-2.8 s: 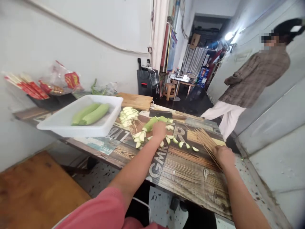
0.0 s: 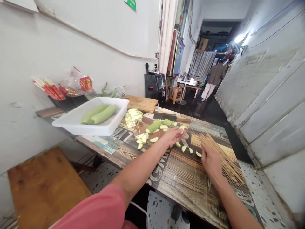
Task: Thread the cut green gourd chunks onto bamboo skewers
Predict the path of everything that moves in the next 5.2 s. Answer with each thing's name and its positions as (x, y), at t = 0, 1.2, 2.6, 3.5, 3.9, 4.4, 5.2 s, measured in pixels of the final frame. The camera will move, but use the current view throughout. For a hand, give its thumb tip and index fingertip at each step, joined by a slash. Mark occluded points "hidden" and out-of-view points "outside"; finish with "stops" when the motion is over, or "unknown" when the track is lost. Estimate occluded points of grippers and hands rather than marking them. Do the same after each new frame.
bamboo skewer: (202, 155) (195, 152) (192, 154) (183, 162) stops
green gourd chunk: (183, 127) (178, 125) (179, 126) (176, 126) (176, 126) (178, 127) (179, 129)
left hand: (184, 130)/(183, 129) (177, 126)/(178, 126) (177, 126)/(178, 126) (175, 124)/(176, 125) (175, 124)/(176, 126) (177, 125)/(178, 127) (178, 126)/(178, 128)
right hand: (203, 149)/(199, 144) (194, 151)/(192, 146) (190, 154)/(187, 149) (178, 144)/(176, 146) stops

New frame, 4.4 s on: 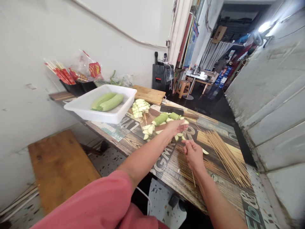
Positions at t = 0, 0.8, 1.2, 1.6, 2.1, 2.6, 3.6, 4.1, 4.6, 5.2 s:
bamboo skewer: (190, 159) (191, 159) (191, 158) (192, 157) (191, 156) (191, 156) (192, 151) hidden hidden (194, 151)
green gourd chunk: (185, 122) (186, 124) (187, 123) (189, 125) (190, 126) (187, 127) (190, 131) hidden hidden (189, 136)
left hand: (185, 120)/(185, 122) (186, 121)/(186, 123) (186, 122)/(187, 123) (188, 123)/(189, 124) (188, 124)/(190, 126) (188, 122)/(187, 124) (192, 129)/(193, 131) (179, 132)/(180, 130) (181, 136)/(180, 136) (181, 120)/(182, 119)

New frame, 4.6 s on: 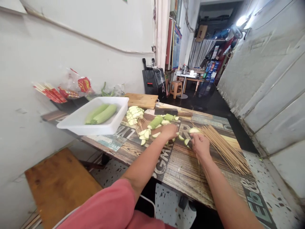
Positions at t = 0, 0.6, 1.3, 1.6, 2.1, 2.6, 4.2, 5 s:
bamboo skewer: hidden (191, 148) (188, 149) (188, 150) (188, 150) (188, 149) (185, 150) (185, 151)
left hand: (178, 136)/(176, 136) (175, 120)/(176, 119) (171, 119)/(171, 118) (172, 119)/(172, 118) (172, 118)/(171, 118) (173, 119)/(171, 118) (175, 119)/(173, 120) (175, 118)/(176, 119)

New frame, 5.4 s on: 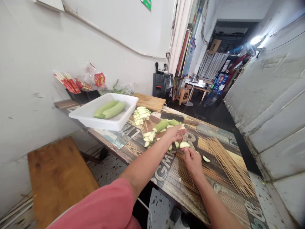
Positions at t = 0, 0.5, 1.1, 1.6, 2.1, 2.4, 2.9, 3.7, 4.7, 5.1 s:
bamboo skewer: (189, 160) (189, 160) (192, 158) (194, 156) (193, 156) (193, 157) (197, 156) stops
green gourd chunk: (185, 145) (185, 145) (189, 143) (193, 142) (193, 143) (192, 144) (197, 143) stops
green gourd chunk: (183, 127) (184, 129) (189, 135) (193, 136) (193, 138) (193, 139) (198, 137) stops
left hand: (182, 125)/(182, 127) (183, 126)/(183, 128) (188, 131)/(189, 133) (190, 130)/(191, 134) unknown
right hand: (184, 148)/(181, 151) (185, 148)/(181, 151) (188, 147)/(184, 149) (193, 146)/(188, 148) (193, 147)/(188, 148) (193, 147)/(187, 148) (197, 147)/(192, 147) stops

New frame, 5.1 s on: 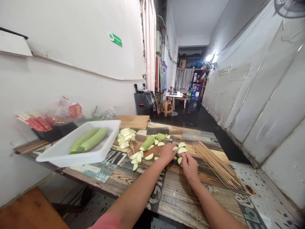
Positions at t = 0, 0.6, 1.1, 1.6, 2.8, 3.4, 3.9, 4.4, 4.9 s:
bamboo skewer: (184, 163) (184, 163) (184, 163) (185, 163) (184, 163) (180, 167) stops
green gourd chunk: (182, 150) (182, 150) (182, 151) (182, 150) (181, 150) (175, 155) stops
green gourd chunk: (182, 145) (181, 145) (182, 145) (182, 145) (181, 145) (173, 150) stops
green gourd chunk: (175, 148) (175, 148) (175, 148) (174, 146) (170, 140) stops
left hand: (176, 150)/(176, 145) (176, 150)/(176, 145) (176, 149)/(176, 144) (176, 147)/(175, 142) (173, 140)/(171, 138) (165, 138)/(165, 137) (164, 138)/(165, 137) (164, 138)/(166, 137) (167, 138)/(167, 137)
right hand: (183, 154)/(180, 156) (183, 154)/(179, 155) (183, 155)/(179, 156) (183, 155)/(179, 156) (182, 155)/(179, 156) (175, 160)/(173, 163) stops

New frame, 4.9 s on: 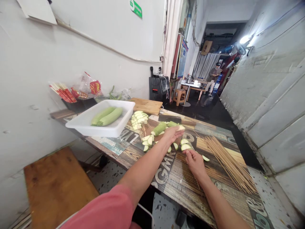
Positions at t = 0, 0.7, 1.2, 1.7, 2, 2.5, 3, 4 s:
bamboo skewer: (190, 159) (190, 158) (190, 158) (191, 158) (193, 155) stops
green gourd chunk: (186, 147) (186, 145) (186, 146) (187, 145) (191, 143) (196, 143) (194, 143) (193, 144)
green gourd chunk: (184, 141) (184, 140) (184, 141) (187, 140) (190, 138) (196, 138) stops
green gourd chunk: (181, 128) (181, 128) (182, 130) (187, 135) (190, 133) (195, 133) (193, 133) (193, 134)
left hand: (179, 127)/(180, 127) (178, 123)/(181, 127) (181, 126)/(181, 128) (185, 130)/(185, 132) (183, 127)/(184, 129) (171, 132)/(173, 131) (172, 134)/(174, 131) (177, 136)/(182, 132)
right hand: (186, 151)/(183, 154) (186, 150)/(183, 153) (185, 150)/(183, 154) (187, 149)/(184, 152) (191, 148)/(187, 149) (195, 147)/(191, 148) stops

